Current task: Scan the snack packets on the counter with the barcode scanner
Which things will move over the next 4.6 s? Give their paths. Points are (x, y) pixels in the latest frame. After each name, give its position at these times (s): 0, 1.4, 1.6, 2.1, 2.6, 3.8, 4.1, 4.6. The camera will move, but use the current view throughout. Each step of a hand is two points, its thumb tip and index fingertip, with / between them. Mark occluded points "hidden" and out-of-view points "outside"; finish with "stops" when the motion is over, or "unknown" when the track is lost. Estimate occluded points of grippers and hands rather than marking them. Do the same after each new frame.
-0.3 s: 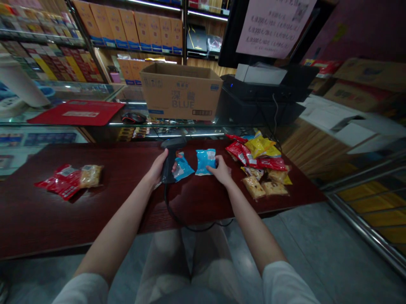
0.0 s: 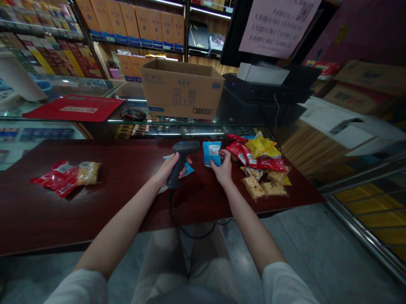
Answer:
black barcode scanner: (181, 158) (181, 158) (170, 155) (180, 164) (183, 165) (184, 162) (192, 165) (249, 180)
blue snack packet: (212, 154) (244, 143) stops
blue snack packet: (186, 168) (186, 168) (189, 167) (215, 148) (211, 149) (262, 138) stops
clear-wrapped golden pastry: (254, 187) (254, 187) (254, 187) (254, 187) (254, 187) (254, 187) (254, 187) (236, 181)
left hand: (180, 151)/(191, 160) (176, 150)/(188, 158) (167, 147)/(179, 152) (178, 157)/(189, 162) (181, 160)/(191, 164) (184, 161)/(186, 160) (193, 172)/(190, 162) (225, 185)/(225, 180)
right hand: (211, 161)/(219, 151) (201, 167)/(203, 161) (199, 170)/(202, 167) (218, 157)/(225, 155) (215, 159)/(221, 156) (189, 179)/(197, 168) (188, 184)/(194, 167) (248, 187)/(246, 186)

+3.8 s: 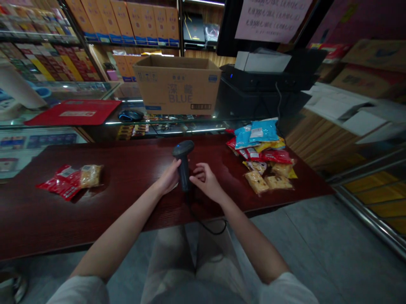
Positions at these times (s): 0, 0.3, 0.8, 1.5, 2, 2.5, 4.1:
black barcode scanner: (183, 160) (192, 163) (252, 174) (262, 179) (229, 167) (226, 170) (227, 171)
clear-wrapped golden pastry: (257, 182) (257, 182) (239, 177) (215, 170) (191, 155) (191, 156) hidden
left hand: (183, 159)/(186, 158) (193, 170)/(190, 160) (227, 181)/(227, 175) (224, 173)/(214, 168) (180, 146)/(195, 148) (188, 145)/(195, 145) (154, 168)/(146, 159)
right hand: (190, 177)/(197, 166) (188, 182)/(194, 165) (250, 182)/(248, 181) (258, 185)/(257, 183) (229, 169)/(220, 168) (225, 173)/(219, 174) (226, 173)/(220, 171)

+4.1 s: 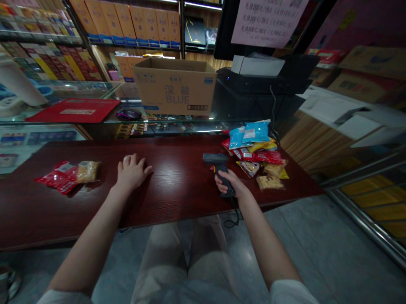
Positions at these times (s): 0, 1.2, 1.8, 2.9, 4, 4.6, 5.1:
black barcode scanner: (219, 170) (262, 179) (228, 165) (249, 166) (260, 148) (255, 142) (226, 138)
yellow snack packet: (258, 147) (258, 147) (258, 147) (258, 147) (249, 139) (229, 140) (208, 142)
blue snack packet: (256, 132) (256, 132) (256, 132) (256, 132) (234, 135) (210, 141) (203, 145)
clear-wrapped golden pastry: (274, 171) hidden (194, 149) (188, 152) (171, 161) stops
left hand: (149, 165)/(143, 157) (252, 179)/(254, 173) (190, 152)/(197, 150) (188, 158)/(187, 147) (232, 151)/(228, 135) (205, 151)/(205, 136) (198, 152)/(197, 142)
right hand: (218, 172)/(213, 170) (258, 183)/(255, 183) (227, 168)/(220, 165) (246, 169)/(240, 167) (258, 140)/(252, 141) (252, 137)/(248, 135) (224, 141)/(218, 142)

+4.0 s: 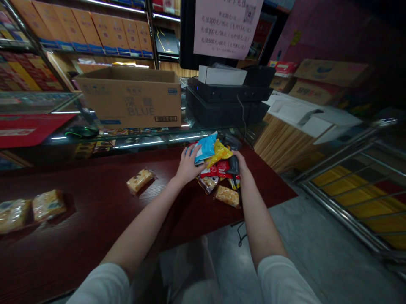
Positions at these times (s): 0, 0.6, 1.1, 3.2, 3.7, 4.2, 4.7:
black barcode scanner: (233, 157) (225, 154) (191, 154) (190, 173) (182, 194) (177, 196) (177, 192)
yellow snack packet: (219, 152) (189, 159) (162, 167) stops
blue snack packet: (205, 148) (174, 159) (165, 165) (95, 183) (56, 194) stops
clear-wrapped golden pastry: (140, 181) (140, 181) (140, 181) (140, 181) (141, 176) (127, 170) (135, 177)
left hand: (206, 164)/(200, 146) (174, 168)/(173, 151) (166, 170)/(165, 159) (98, 183)/(93, 172) (144, 180)/(140, 175) (123, 169)/(135, 163) (140, 177)/(147, 172)
right hand: (230, 150)/(226, 150) (221, 149)/(218, 147) (188, 159)/(184, 160) (182, 182)/(190, 182) (175, 204)/(176, 196) (173, 202)/(169, 196) (172, 200)/(171, 195)

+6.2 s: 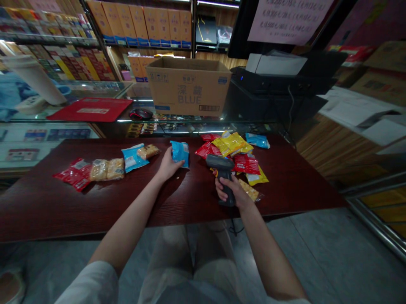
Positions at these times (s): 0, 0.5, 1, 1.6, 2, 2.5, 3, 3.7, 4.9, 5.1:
black barcode scanner: (223, 174) (223, 173) (226, 173) (242, 168) (244, 164) (238, 169) (228, 172) (230, 172) (234, 170) (234, 169)
blue snack packet: (180, 154) (190, 153) (175, 154) (158, 155) (168, 150) stops
red snack packet: (207, 151) (207, 151) (207, 151) (207, 151) (214, 152) (190, 144) (195, 150) (194, 155) (148, 151) (154, 158)
left hand: (184, 161)/(176, 147) (192, 165)/(183, 145) (178, 162)/(168, 144) (188, 159)/(182, 150) (208, 152)/(201, 146) (180, 143)/(173, 138) (189, 149)/(181, 148) (188, 151)/(182, 144) (168, 150)/(163, 142) (199, 155)/(190, 144)
right hand: (219, 179)/(215, 174) (219, 180)/(215, 175) (220, 180)/(219, 177) (237, 172)/(236, 172) (242, 168)/(236, 165) (237, 173)/(236, 176) (226, 178)/(223, 175) (228, 179)/(224, 177) (232, 175)/(233, 176) (233, 174)/(233, 177)

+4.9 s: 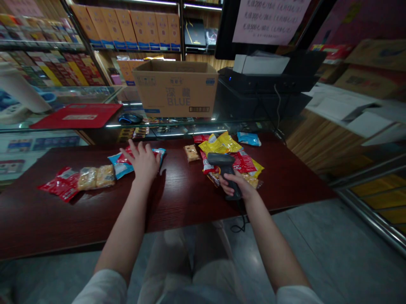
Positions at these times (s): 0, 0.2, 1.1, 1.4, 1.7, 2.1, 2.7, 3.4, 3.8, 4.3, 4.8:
black barcode scanner: (225, 170) (226, 169) (224, 170) (222, 171) (225, 169) (232, 167) (242, 164) (229, 169) (229, 170) (235, 166) (235, 166)
yellow snack packet: (213, 146) (213, 146) (213, 146) (213, 146) (213, 146) (213, 146) (215, 146) (191, 152) (194, 156) (146, 155) (142, 154)
clear-wrapped golden pastry: (192, 153) (191, 153) (187, 155) (188, 153) (190, 153) (158, 143) (140, 156) stops
red snack packet: (134, 156) (141, 164) stops
left hand: (160, 154)/(155, 145) (192, 157)/(183, 146) (186, 153)/(191, 152) (185, 153)/(191, 149) (185, 153)/(190, 149) (162, 149)/(154, 139) (212, 151)/(203, 153) (194, 156)/(188, 148) (196, 159)/(192, 151) (153, 152)/(135, 142) (174, 154)/(171, 146)
right hand: (223, 175)/(225, 176) (224, 175)/(225, 177) (223, 175)/(225, 177) (220, 177)/(219, 175) (221, 176)/(223, 176) (229, 173)/(231, 176) (243, 165)/(233, 163) (225, 173)/(228, 174) (225, 174)/(228, 177) (233, 169)/(232, 171) (233, 170)/(233, 172)

